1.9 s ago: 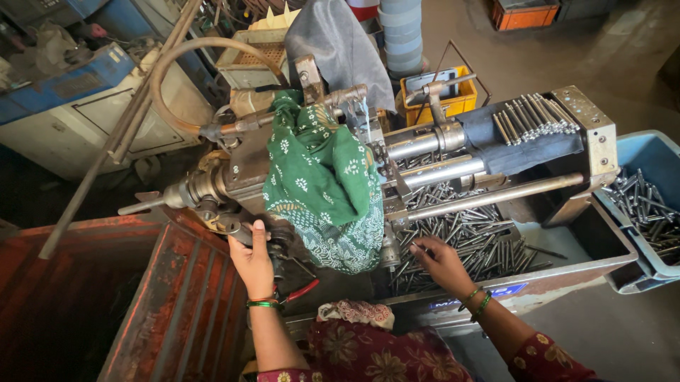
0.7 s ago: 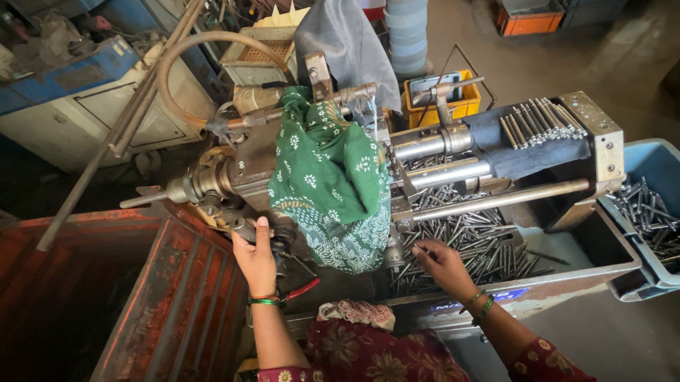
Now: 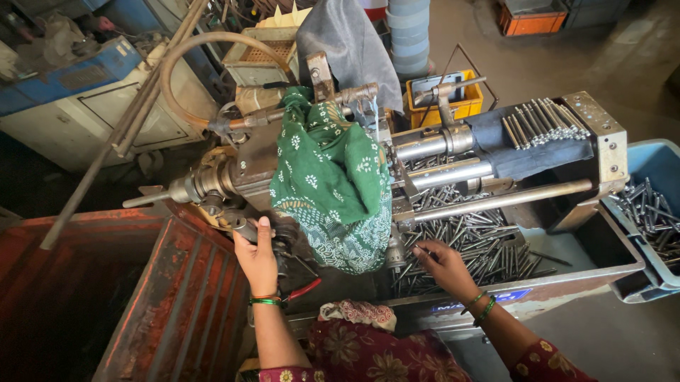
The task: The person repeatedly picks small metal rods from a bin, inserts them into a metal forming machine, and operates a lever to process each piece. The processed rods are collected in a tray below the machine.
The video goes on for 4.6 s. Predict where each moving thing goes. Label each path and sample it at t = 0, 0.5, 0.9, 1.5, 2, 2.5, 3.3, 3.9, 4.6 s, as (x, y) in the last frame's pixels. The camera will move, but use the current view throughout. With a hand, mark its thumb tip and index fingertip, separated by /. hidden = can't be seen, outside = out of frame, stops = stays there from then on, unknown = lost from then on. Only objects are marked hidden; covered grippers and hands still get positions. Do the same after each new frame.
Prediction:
small metal rod: (424, 250) (423, 251) (423, 251) (423, 251) (422, 251) (423, 251) (423, 252) (421, 232) (378, 143)
right hand: (415, 253)/(416, 249) (415, 253)/(416, 248) (415, 253)/(415, 247) (414, 253)/(414, 249) (414, 253)/(414, 249) (415, 253)/(415, 250) (414, 254)/(414, 250) (423, 237)/(424, 233) (385, 139)/(391, 144)

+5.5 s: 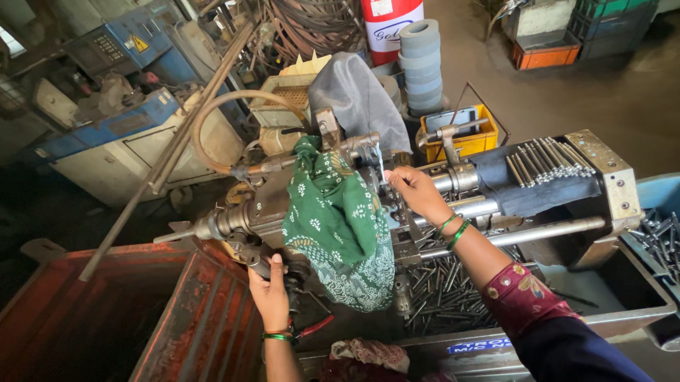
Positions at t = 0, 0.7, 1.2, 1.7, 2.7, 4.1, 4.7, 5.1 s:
small metal rod: (382, 178) (401, 177) (396, 179) (387, 185) hidden hidden hidden hidden
right hand: (387, 176)/(395, 187) (413, 168)/(417, 180) (416, 170)/(409, 169) (410, 178)/(392, 175) (408, 194)/(386, 182) (410, 193)/(390, 192) (412, 193)/(392, 192) (409, 186)/(405, 176)

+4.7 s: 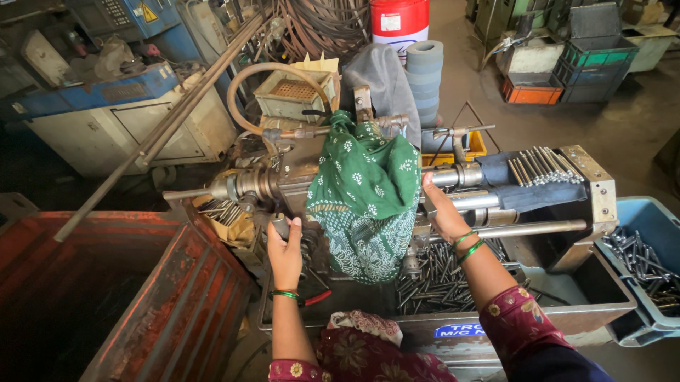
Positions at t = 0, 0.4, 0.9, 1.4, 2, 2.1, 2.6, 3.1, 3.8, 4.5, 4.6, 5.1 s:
small metal rod: hidden hidden hidden (457, 235) (435, 282) stops
left hand: (296, 220)/(292, 225) (294, 224)/(289, 227) (297, 224)/(292, 227) (294, 226)/(289, 230) (296, 224)/(293, 225) (297, 225)/(293, 226) (297, 226)/(290, 222) (298, 227)/(291, 222) (298, 228)/(289, 221) (296, 227)/(277, 227) stops
right hand: (429, 175)/(406, 177) (425, 171)/(418, 164) (512, 171)/(513, 162) (473, 249)/(468, 232) (441, 290)/(434, 282) (441, 290)/(434, 281) (440, 289)/(434, 278) (441, 290)/(435, 280) stops

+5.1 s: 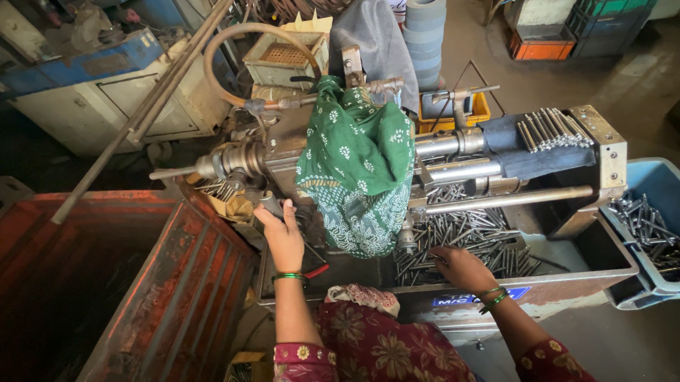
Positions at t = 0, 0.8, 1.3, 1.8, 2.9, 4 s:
small metal rod: (433, 254) (433, 254) (432, 254) (432, 254) (428, 256) (441, 207)
right hand: (435, 262)/(430, 251) (435, 262)/(430, 252) (435, 262)/(430, 252) (434, 263)/(429, 252) (433, 263)/(426, 252) (450, 211)/(452, 205)

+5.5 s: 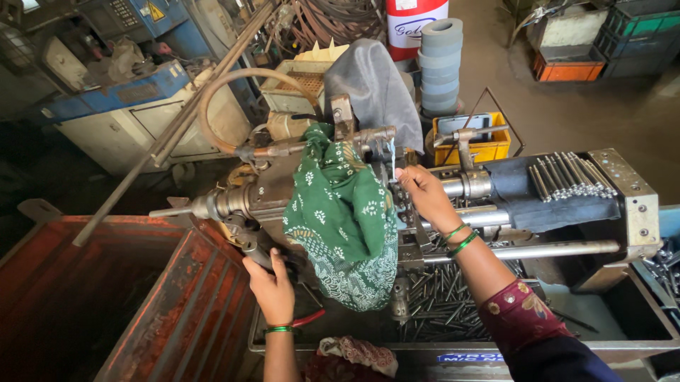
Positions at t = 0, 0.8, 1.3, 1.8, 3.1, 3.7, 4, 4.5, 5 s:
small metal rod: (391, 179) (390, 180) (396, 181) (416, 177) hidden hidden hidden hidden hidden
left hand: (275, 251)/(265, 256) (275, 252)/(265, 258) (275, 252)/(265, 260) (274, 253)/(265, 258) (276, 250)/(266, 255) (279, 251)/(255, 242) (282, 249)/(262, 242) (282, 250)/(255, 240) (279, 251)/(262, 244)
right hand: (398, 175)/(404, 186) (398, 175)/(407, 190) (406, 176)/(410, 189) (431, 167)/(434, 179) (428, 182)/(398, 171) (429, 190)/(400, 185) (433, 189)/(404, 185) (434, 191)/(406, 184) (441, 305)/(434, 297)

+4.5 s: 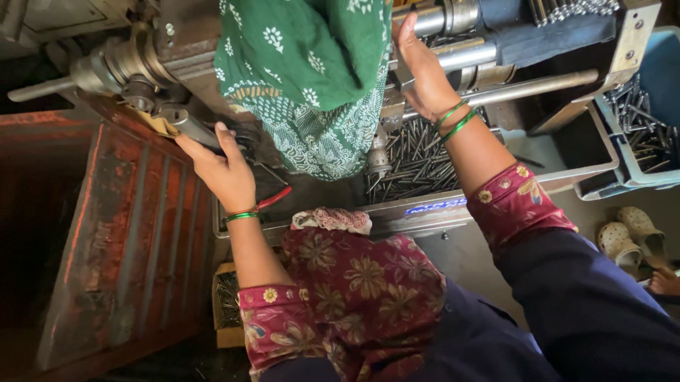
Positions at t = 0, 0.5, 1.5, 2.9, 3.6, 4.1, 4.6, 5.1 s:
machine lever handle: (198, 132) (195, 132) (196, 132) (201, 130) (208, 120) (206, 117) stops
small metal rod: hidden hidden hidden (489, 129) (650, 195) outside (661, 238) (644, 228)
left hand: (221, 127)/(181, 119) (218, 127)/(192, 122) (219, 126)/(192, 121) (222, 125)/(197, 123) (231, 119)/(200, 109) (229, 116)/(199, 106) (230, 112)/(200, 105) (230, 112)/(204, 108)
right hand: (411, 19)/(370, 20) (410, 167)/(401, 160) (414, 127)/(419, 122) (489, 142)/(497, 129) outside outside outside outside

